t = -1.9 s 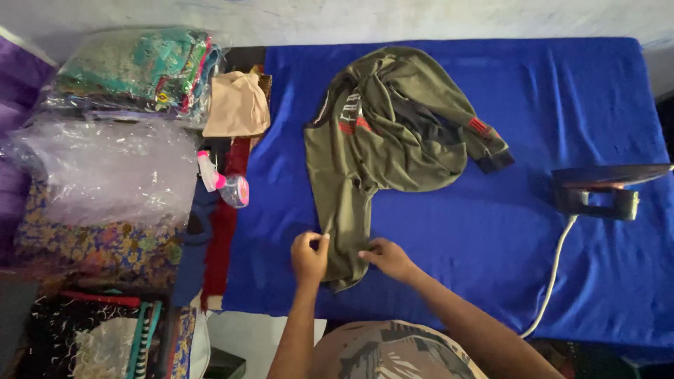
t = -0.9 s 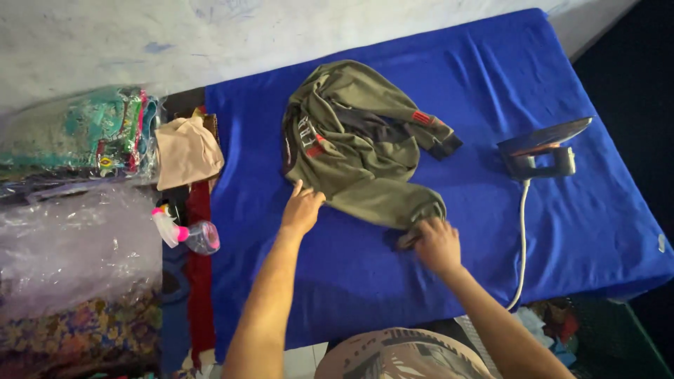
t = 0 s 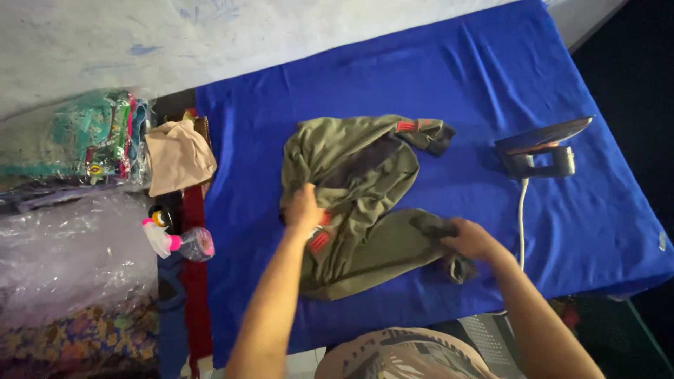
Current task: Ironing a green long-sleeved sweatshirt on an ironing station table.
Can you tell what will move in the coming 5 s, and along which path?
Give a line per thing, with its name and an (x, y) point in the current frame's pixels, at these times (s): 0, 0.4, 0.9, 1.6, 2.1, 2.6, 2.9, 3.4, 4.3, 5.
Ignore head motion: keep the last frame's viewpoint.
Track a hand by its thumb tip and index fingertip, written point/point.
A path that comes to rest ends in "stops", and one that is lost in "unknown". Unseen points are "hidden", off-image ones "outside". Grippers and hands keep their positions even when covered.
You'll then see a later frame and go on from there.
olive green sweatshirt: (353, 200) (309, 197) (303, 189) (305, 203) stops
electric iron with white cord: (539, 149) (539, 149) (539, 149) (539, 149) (539, 149) (539, 149) (537, 140) (378, 240) (369, 224) (352, 258)
left hand: (323, 208)/(310, 188) (281, 213)/(268, 206) (278, 238)/(277, 232) (338, 223)/(335, 221) (356, 215)/(355, 207) (373, 239)/(362, 211) (361, 240)/(349, 214) (321, 242)/(318, 226) (296, 250)/(289, 233) (297, 252)/(289, 232)
right hand: (444, 242)/(446, 230) (449, 206)/(464, 200) (481, 210)/(476, 202) (484, 217)/(481, 211) (481, 198)/(489, 193) (494, 204)/(514, 198) (542, 154)/(564, 153) (370, 246)/(377, 236) (350, 223)/(367, 213) (344, 274)/(347, 259)

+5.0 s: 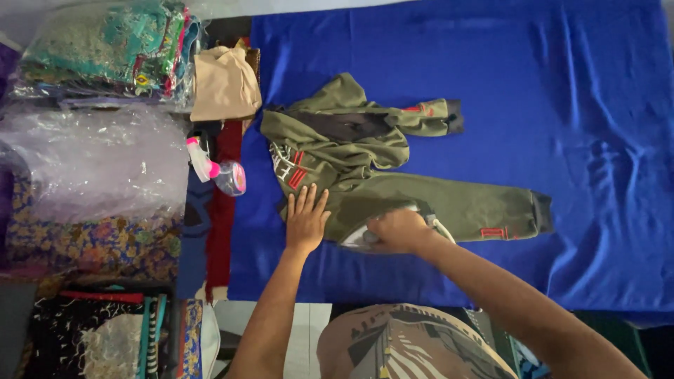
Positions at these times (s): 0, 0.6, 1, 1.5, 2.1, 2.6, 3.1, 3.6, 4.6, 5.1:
electric iron with white cord: (392, 232) (430, 210) (528, 217) (530, 222) (391, 205) (420, 208) (513, 212) (388, 222) (597, 211) (633, 188)
left hand: (329, 213)/(326, 191) (358, 208)/(360, 190) (392, 211)/(384, 185) (385, 213)/(378, 185) (288, 211)/(277, 217) (303, 211)/(283, 200) (303, 210)/(282, 198) (307, 195)/(279, 190) (369, 225)/(361, 201) (367, 223)/(358, 199)
right hand: (376, 245)/(381, 231) (410, 204)/(429, 202) (514, 198)/(537, 207) (508, 215)/(532, 216) (372, 201)/(390, 197) (403, 201)/(416, 197) (499, 202)/(521, 197) (372, 230)/(385, 219) (588, 194)/(609, 207) (626, 200)/(641, 200)

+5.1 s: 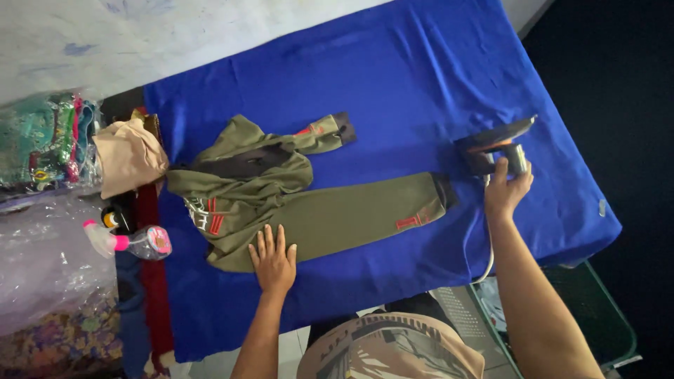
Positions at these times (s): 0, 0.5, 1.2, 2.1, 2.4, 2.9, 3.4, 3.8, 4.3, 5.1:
olive green sweatshirt: (261, 198) (261, 198) (276, 183) (254, 289) (277, 224) (289, 197) (290, 190) (273, 193) stops
electric iron with white cord: (497, 147) (501, 145) (501, 145) (501, 145) (501, 145) (501, 145) (501, 145) (492, 143) (348, 184) (328, 167)
left hand: (294, 246)/(279, 226) (274, 277)/(268, 259) (292, 160)/(289, 157) (240, 270)/(237, 275) (267, 161)/(264, 164) (309, 137)/(304, 134) (351, 178)/(336, 152) (353, 215)/(335, 190) (297, 216)/(284, 198) (273, 140)/(270, 144)
right hand: (502, 158)/(515, 154) (432, 230)/(435, 206) (436, 206)/(441, 209) (412, 251)/(407, 256) (438, 210)/(438, 219) (444, 193)/(454, 188) (452, 207)/(461, 192) (494, 157)/(507, 155) (344, 179)/(355, 168) (327, 177)/(344, 172)

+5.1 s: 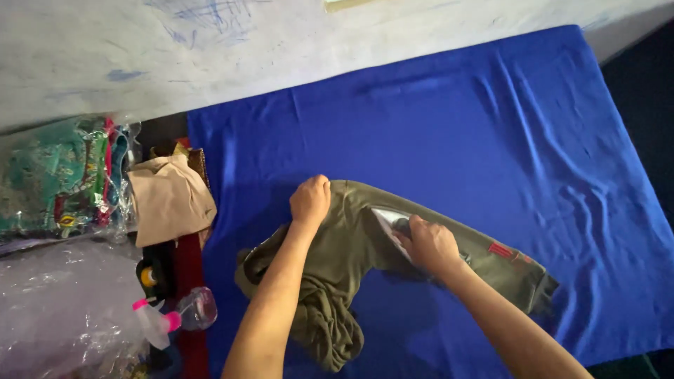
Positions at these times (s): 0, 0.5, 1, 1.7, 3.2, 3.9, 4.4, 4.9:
electric iron with white cord: (409, 237) (383, 234) (366, 211) (460, 252) (376, 216) (537, 277) (423, 256) (366, 225)
left hand: (329, 182)/(324, 185) (334, 174)/(330, 173) (349, 212)/(343, 198) (362, 228)/(342, 202) (355, 231)/(343, 207) (354, 231)/(343, 207) (348, 232)/(337, 208) (343, 232)/(334, 208)
right hand: (394, 237)/(412, 231) (374, 230)/(394, 229) (359, 203)/(375, 205) (458, 241)/(474, 239) (368, 196)/(383, 193) (533, 253)/(552, 254) (413, 246)/(429, 230) (357, 211)/(376, 203)

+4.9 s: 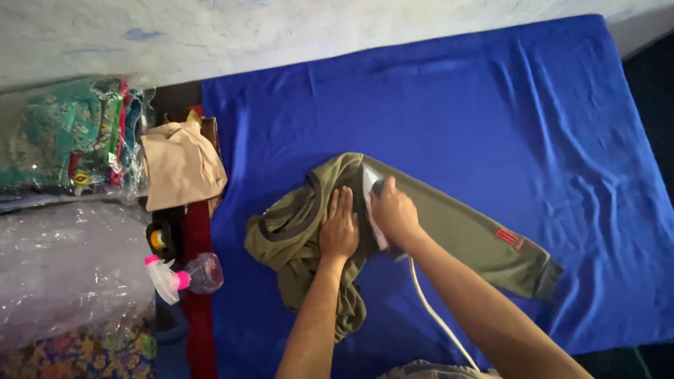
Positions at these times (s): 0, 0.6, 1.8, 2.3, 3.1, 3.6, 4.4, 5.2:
olive green sweatshirt: (335, 226) (335, 226) (335, 226) (335, 226) (335, 226) (335, 226) (330, 228) (379, 245)
electric iron with white cord: (381, 205) (406, 210) (391, 207) (465, 237) (635, 220) (605, 186) (599, 185) (599, 185)
left hand: (355, 214)/(347, 189) (355, 216)/(354, 192) (355, 215)/(351, 192) (351, 207)/(350, 185) (421, 278)/(399, 243) (415, 274)/(391, 238) (270, 230)/(250, 223) (411, 284)/(400, 281)
right hand: (370, 193)/(389, 186) (394, 192)/(408, 191) (380, 191)/(396, 185) (452, 222)/(468, 223) (640, 201)/(638, 213) (605, 197)/(615, 194) (384, 261)/(388, 238) (390, 267)/(383, 239)

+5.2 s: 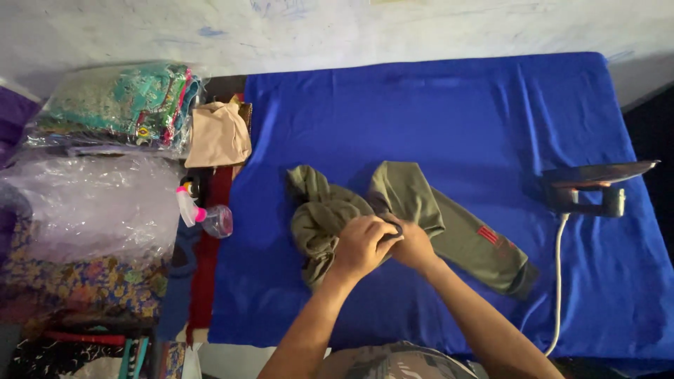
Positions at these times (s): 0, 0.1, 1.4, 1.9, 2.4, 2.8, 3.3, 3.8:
olive green sweatshirt: (379, 221) (379, 221) (396, 197) (390, 185) (312, 170) (312, 169) (323, 176) (320, 173)
left hand: (397, 236)/(387, 229) (400, 237)/(388, 228) (343, 235)/(332, 233) (372, 235)/(367, 230) (295, 236)/(295, 234) (301, 237)/(301, 238) (295, 221)/(268, 219) (276, 226)/(270, 232)
right hand: (386, 238)/(382, 212) (389, 233)/(382, 217) (418, 209)/(431, 189) (401, 127)/(409, 112) (373, 211)/(397, 199) (466, 219)/(459, 205) (482, 246)/(510, 228) (531, 260)/(528, 252)

